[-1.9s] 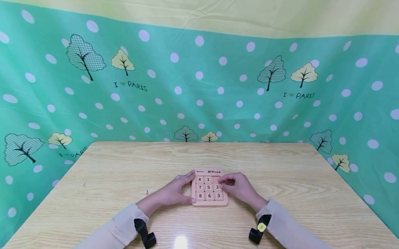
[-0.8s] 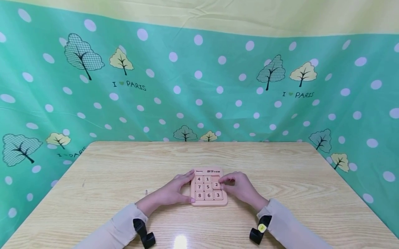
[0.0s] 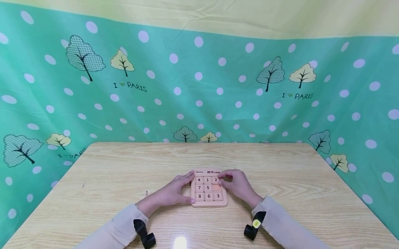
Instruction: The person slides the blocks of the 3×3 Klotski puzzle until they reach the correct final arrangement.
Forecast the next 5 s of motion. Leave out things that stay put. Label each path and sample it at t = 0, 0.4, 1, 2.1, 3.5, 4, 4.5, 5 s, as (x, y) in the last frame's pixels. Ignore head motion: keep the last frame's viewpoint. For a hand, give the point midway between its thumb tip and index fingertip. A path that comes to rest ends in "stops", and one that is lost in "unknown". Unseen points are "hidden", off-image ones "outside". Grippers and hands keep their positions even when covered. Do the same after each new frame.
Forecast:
wooden number 6 tile: (209, 196) (209, 196) (209, 196) (209, 196) (209, 196) (209, 195) (210, 196) (217, 196)
right hand: (216, 182) (217, 184) (216, 198) (216, 193) (203, 196) (202, 198) (203, 199) (209, 199)

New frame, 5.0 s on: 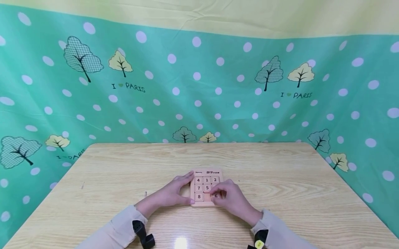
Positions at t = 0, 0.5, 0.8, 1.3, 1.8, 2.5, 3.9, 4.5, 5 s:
wooden number 8 tile: (199, 196) (199, 196) (199, 196) (199, 196) (199, 196) (199, 196) (208, 196) stops
right hand: (208, 199) (210, 199) (204, 197) (193, 197) (193, 198) (192, 199) (201, 199) (201, 197) (199, 190)

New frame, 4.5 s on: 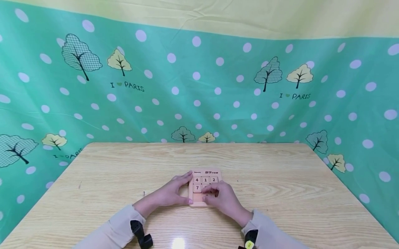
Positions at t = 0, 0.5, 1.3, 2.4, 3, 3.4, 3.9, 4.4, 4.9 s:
wooden number 7 tile: (197, 188) (197, 187) (198, 195) stops
right hand: (200, 197) (198, 190) (197, 198) (198, 182) (197, 184) (197, 189) (200, 187) (206, 181) (203, 181)

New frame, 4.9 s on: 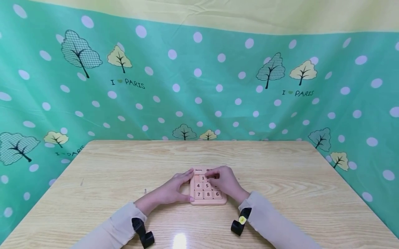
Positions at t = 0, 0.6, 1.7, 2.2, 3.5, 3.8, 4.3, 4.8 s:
wooden number 3 tile: (216, 186) (216, 186) (216, 186) (216, 186) (216, 186) (216, 185) (215, 180) (215, 178)
right hand: (204, 179) (199, 180) (216, 179) (209, 179) (215, 186) (215, 186) (214, 181) (215, 179)

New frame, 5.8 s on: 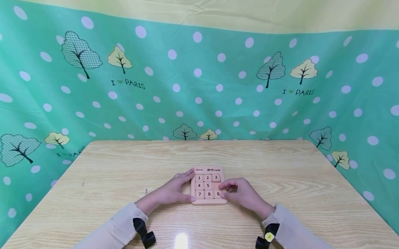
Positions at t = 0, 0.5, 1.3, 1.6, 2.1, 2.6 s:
wooden number 6 tile: (218, 194) (218, 194) (218, 194) (218, 193) (217, 187) (217, 186)

